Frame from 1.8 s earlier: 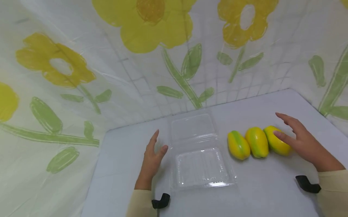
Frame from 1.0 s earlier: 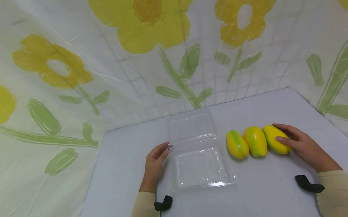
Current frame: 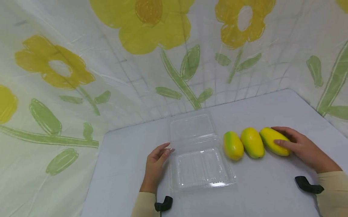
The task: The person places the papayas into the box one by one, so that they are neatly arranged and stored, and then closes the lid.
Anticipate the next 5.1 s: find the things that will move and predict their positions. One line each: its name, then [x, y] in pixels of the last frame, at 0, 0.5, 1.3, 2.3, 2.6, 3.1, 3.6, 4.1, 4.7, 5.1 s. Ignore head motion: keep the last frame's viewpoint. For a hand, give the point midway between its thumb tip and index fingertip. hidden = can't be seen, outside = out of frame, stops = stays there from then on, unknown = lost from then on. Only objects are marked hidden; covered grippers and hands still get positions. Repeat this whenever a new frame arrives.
yellow-green papaya: [275, 142] [279, 136] [280, 132] [272, 129] [267, 129] [257, 131] [245, 137] [232, 143] [221, 147] [214, 150]
right hand: [271, 134] [276, 129] [276, 126] [268, 126] [265, 127] [254, 132] [243, 138] [230, 146] [220, 149] [213, 153]

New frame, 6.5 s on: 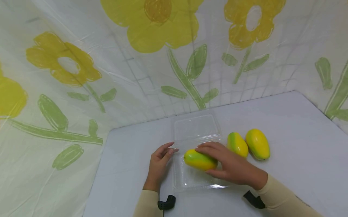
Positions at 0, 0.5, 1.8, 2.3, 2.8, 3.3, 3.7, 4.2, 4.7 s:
yellow-green papaya: [201, 159] [196, 161] [191, 159] stops
right hand: [198, 161] [192, 163] [193, 158] [193, 157] [193, 158] [192, 158] [192, 157] [195, 155] [200, 149]

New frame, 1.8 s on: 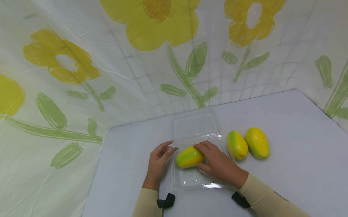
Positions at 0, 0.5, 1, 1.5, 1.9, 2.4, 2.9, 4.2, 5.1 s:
right hand: [192, 156] [193, 156] [192, 157] [192, 157] [192, 156] [194, 154] [200, 148] [222, 133] [250, 124]

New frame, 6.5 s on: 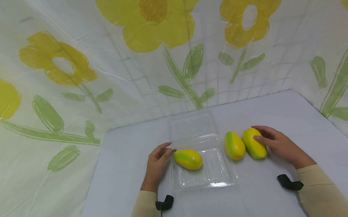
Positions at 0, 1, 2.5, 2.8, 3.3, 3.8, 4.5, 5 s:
yellow-green papaya: [255, 143] [257, 139] [258, 134] [258, 134] [257, 133] [255, 133] [250, 136] [247, 139]
right hand: [251, 132] [256, 129] [258, 125] [257, 124] [257, 123] [255, 124] [248, 127] [245, 130]

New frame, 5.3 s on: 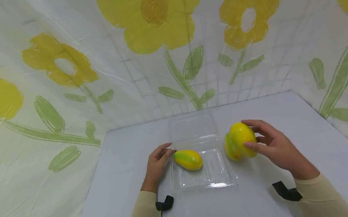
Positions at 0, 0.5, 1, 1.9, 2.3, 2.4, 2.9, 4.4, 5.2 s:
yellow-green papaya: [243, 140] [239, 144] [233, 150] [217, 160] [210, 164] [207, 166] [196, 172] [188, 176] [190, 177]
right hand: [241, 133] [236, 138] [229, 145] [213, 159] [203, 164] [200, 165] [187, 171] [178, 179] [180, 179]

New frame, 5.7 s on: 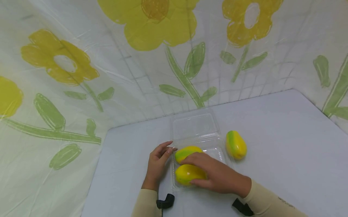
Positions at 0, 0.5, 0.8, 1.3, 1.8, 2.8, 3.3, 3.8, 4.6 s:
right hand: [183, 173] [191, 163] [196, 158] [208, 147] [219, 136] [242, 120] [242, 122] [236, 129] [231, 138]

